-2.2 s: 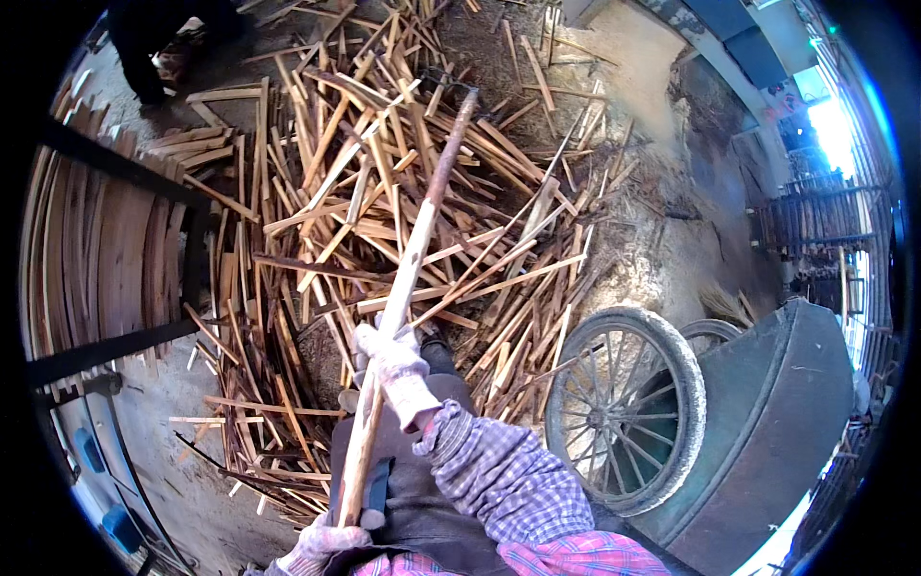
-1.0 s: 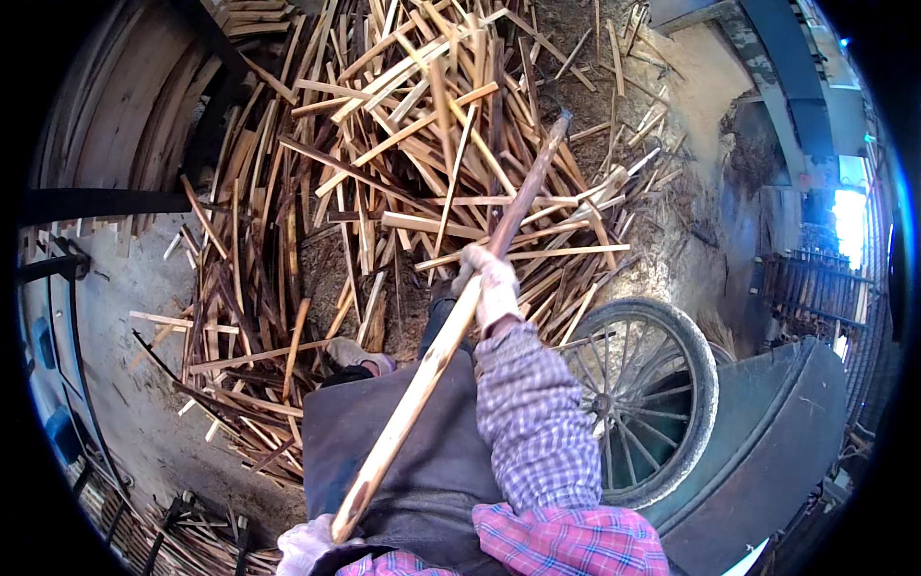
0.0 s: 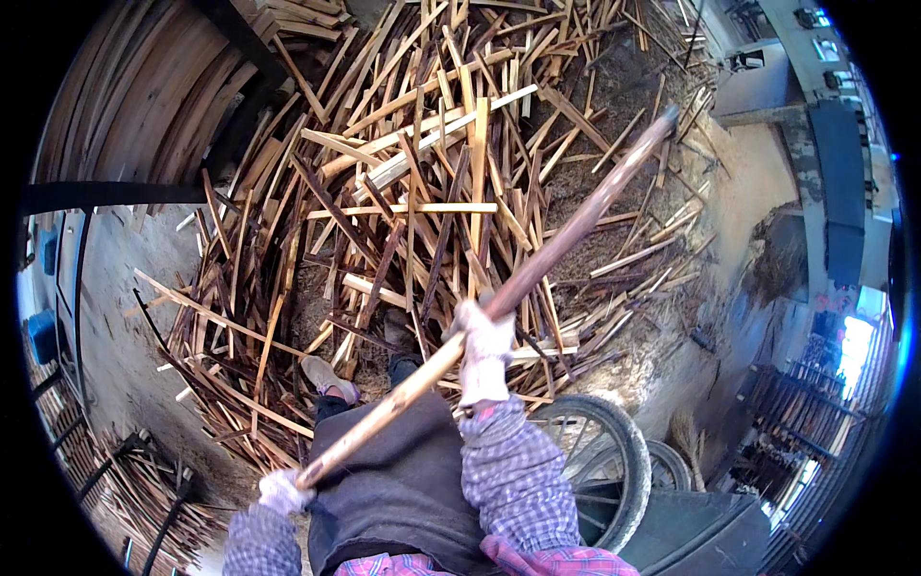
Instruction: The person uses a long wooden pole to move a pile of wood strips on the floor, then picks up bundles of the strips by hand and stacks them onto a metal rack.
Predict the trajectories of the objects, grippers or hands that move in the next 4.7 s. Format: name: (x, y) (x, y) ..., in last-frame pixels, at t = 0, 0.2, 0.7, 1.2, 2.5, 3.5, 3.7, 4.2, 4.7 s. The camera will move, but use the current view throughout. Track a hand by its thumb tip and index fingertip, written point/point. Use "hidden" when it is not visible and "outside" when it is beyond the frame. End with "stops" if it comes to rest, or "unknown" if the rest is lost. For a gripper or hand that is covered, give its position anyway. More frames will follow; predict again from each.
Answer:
long wooden pole with metal rake tines: (504, 302) (549, 182) (537, 147) (469, 264) (374, 379) (401, 322) (357, 370) (388, 345) (508, 265)
loose pile of wood strips: (410, 194) (410, 194) (410, 194) (415, 239) (301, 306) (369, 273) (347, 301) (364, 274) (364, 261)
left hand: (313, 494)/(303, 481) (369, 397)/(351, 389) (476, 306)/(484, 310) (377, 471)/(398, 469) (303, 550)/(291, 539) (338, 541)/(322, 537) (293, 566)/(284, 561) (296, 545)/(282, 544) (419, 413)/(398, 399)
right hand: (465, 308)/(487, 302) (525, 174)/(555, 181) (509, 162)/(509, 170) (417, 306)/(435, 309) (377, 330)/(382, 336) (381, 298)/(391, 300) (326, 368)/(335, 362) (336, 377)/(351, 372) (505, 236)/(509, 245)

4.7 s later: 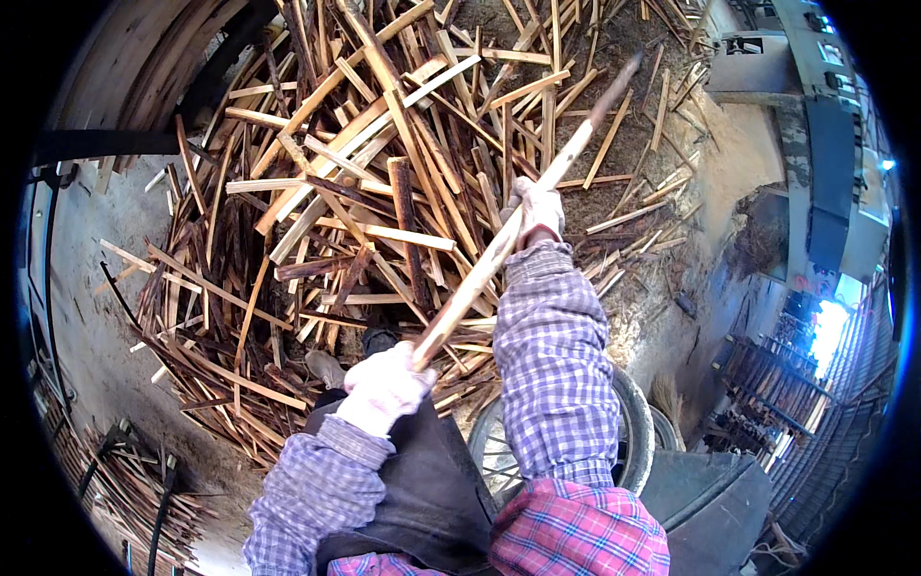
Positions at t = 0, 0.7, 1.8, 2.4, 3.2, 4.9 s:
long wooden pole with metal rake tines: (530, 209) (384, 335) (399, 389) (512, 280) (403, 427) (264, 524)
loose pile of wood strips: (367, 202) (387, 223) (380, 250) (384, 207) (381, 272) (237, 341)
left hand: (435, 375)/(407, 361) (270, 564)/(261, 554) outside (311, 485)/(292, 462) outside unknown
right hand: (520, 180)/(523, 190) (292, 416)/(330, 412) (360, 399)/(363, 396) (528, 234)/(528, 241) (403, 384)/(402, 390) (268, 464)/(275, 470)

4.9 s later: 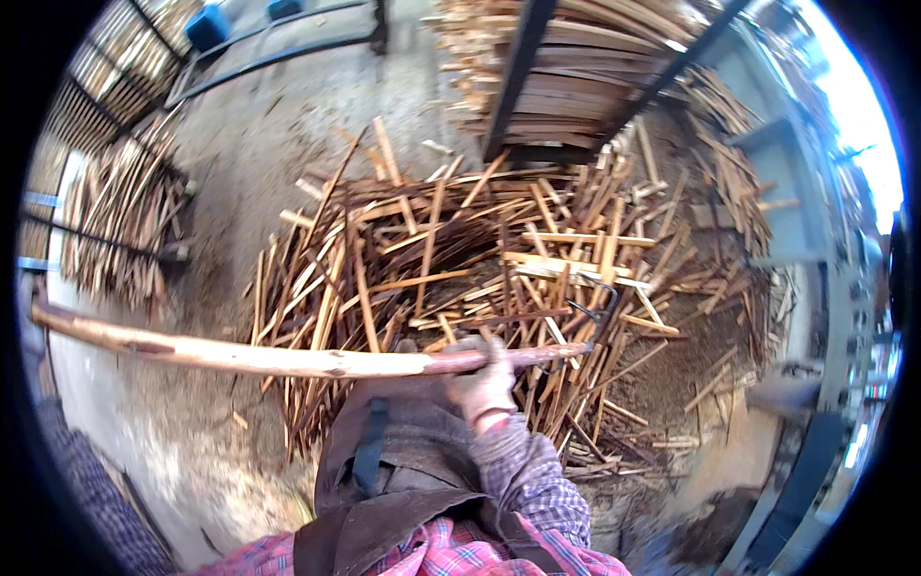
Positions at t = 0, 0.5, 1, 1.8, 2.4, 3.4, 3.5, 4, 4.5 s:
long wooden pole with metal rake tines: (374, 364) (388, 438) (365, 439) (258, 429) (233, 371) (211, 265) (191, 268) (200, 241) (196, 259)
loose pile of wood strips: (475, 281) (441, 283) stops
right hand: (486, 335)/(473, 343) (541, 351)/(534, 357) (536, 349)/(529, 357) (284, 285)/(280, 305) (192, 234)/(191, 258) (158, 287)/(164, 286) (154, 301)/(165, 295) (211, 402)/(222, 402) (239, 446)/(247, 447)

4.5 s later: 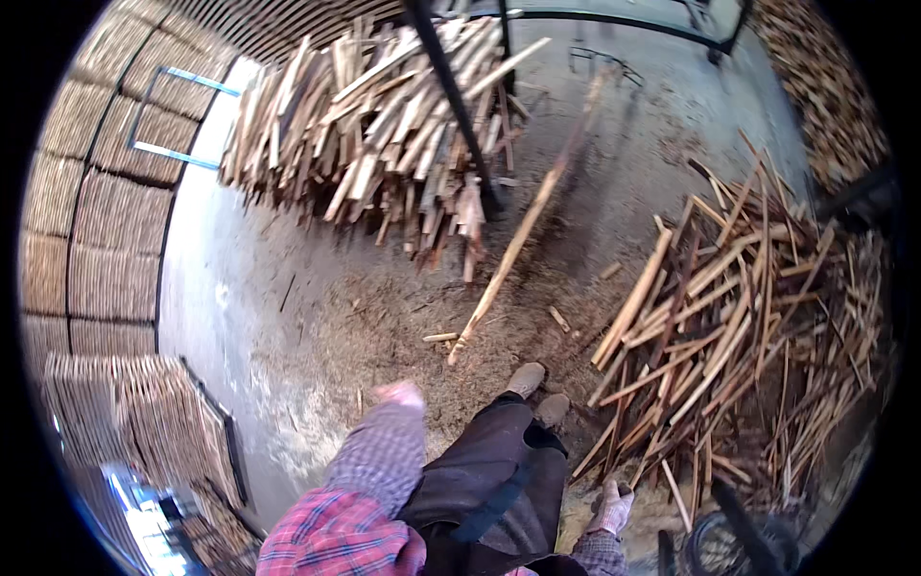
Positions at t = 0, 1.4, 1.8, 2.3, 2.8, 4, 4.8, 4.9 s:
bundle of long dark and pale wood strips: hidden (636, 412) (636, 412) (622, 416) (615, 417) (581, 477) (605, 504) (604, 499)
left hand: (421, 388)/(413, 379) (607, 298)/(625, 296) (640, 328)/(630, 287) (627, 317)/(620, 295) (567, 412)/(588, 396) (645, 245)/(664, 240) (607, 365)/(631, 357) (603, 364)/(628, 354)
right hand: (613, 481)/(618, 481) (589, 458)/(624, 473) (587, 443)/(627, 451) (588, 448)/(612, 453) (577, 443)/(603, 451) (507, 468)/(519, 485) (554, 486)/(557, 480) (552, 483)/(556, 475)

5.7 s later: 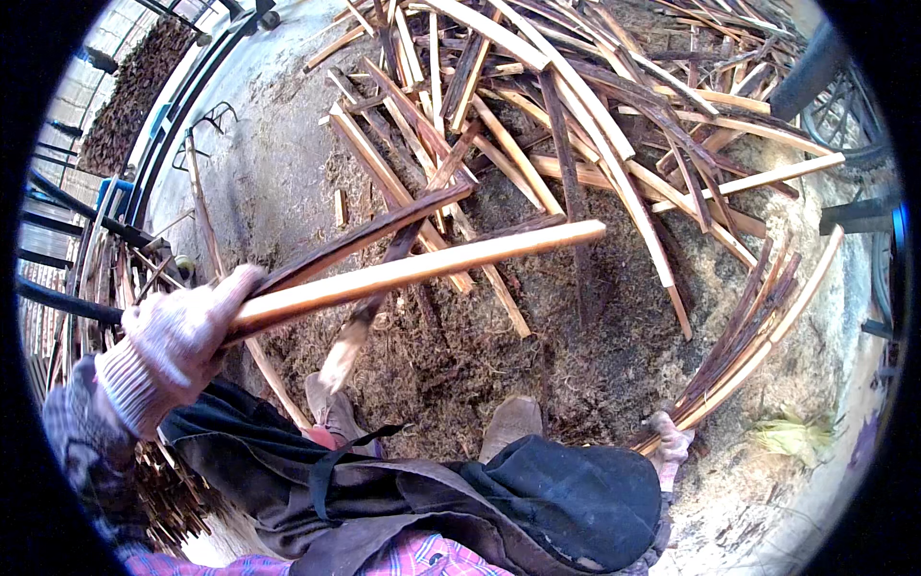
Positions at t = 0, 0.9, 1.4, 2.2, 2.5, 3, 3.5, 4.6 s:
bundle of long dark and pale wood strips: (748, 334) (675, 200) (481, 103) (402, 191) (404, 184) (403, 189) (397, 190) (406, 217)
small bunch of brown wood strips: (381, 262) (190, 288) (330, 169) (366, 181) (366, 175) (369, 183) (365, 186) hidden
handful of long wood strips with dark bark: hidden hidden hidden hidden (504, 153) (532, 162) (654, 178) (416, 120)
left hand: (226, 347)/(247, 278) (117, 407)/(130, 374) (357, 193)/(348, 188) (412, 188)/(371, 207) (412, 189)/(375, 203) (397, 186)/(391, 182) (394, 181)/(378, 198) (388, 178)/(382, 184)
right hand: (669, 413)/(673, 409) (634, 292)/(644, 270) (453, 162)/(479, 119) (451, 87)/(505, 95) (482, 109)/(502, 116) (555, 272)/(585, 245) (592, 319)/(607, 292) (446, 247)/(456, 194)

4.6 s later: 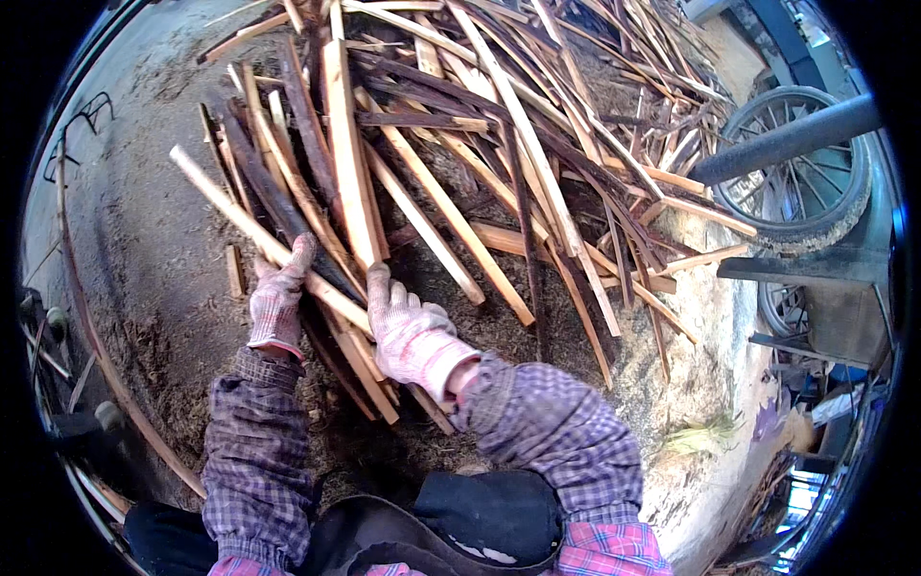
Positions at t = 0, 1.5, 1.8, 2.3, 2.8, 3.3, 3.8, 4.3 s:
handful of long wood strips with dark bark: (345, 166) (346, 234) (349, 232) (356, 239) (344, 247) (348, 245) (352, 242) (358, 241)
handful of pale wood strips: (460, 230) (510, 346) (502, 327) (553, 296) (524, 269) (542, 307) (565, 365) (394, 179)
left hand: (301, 238)/(286, 238) (287, 239)/(289, 239) (289, 238)/(289, 236) (292, 242)/(293, 241) (279, 241)/(280, 238) unknown
right hand: (382, 333)/(390, 268) (521, 472)/(528, 442) (506, 430)/(518, 399) (596, 362)/(616, 334) (588, 327)/(597, 302) (570, 415)/(611, 371) (580, 482)/(605, 453) (411, 296)/(469, 220)

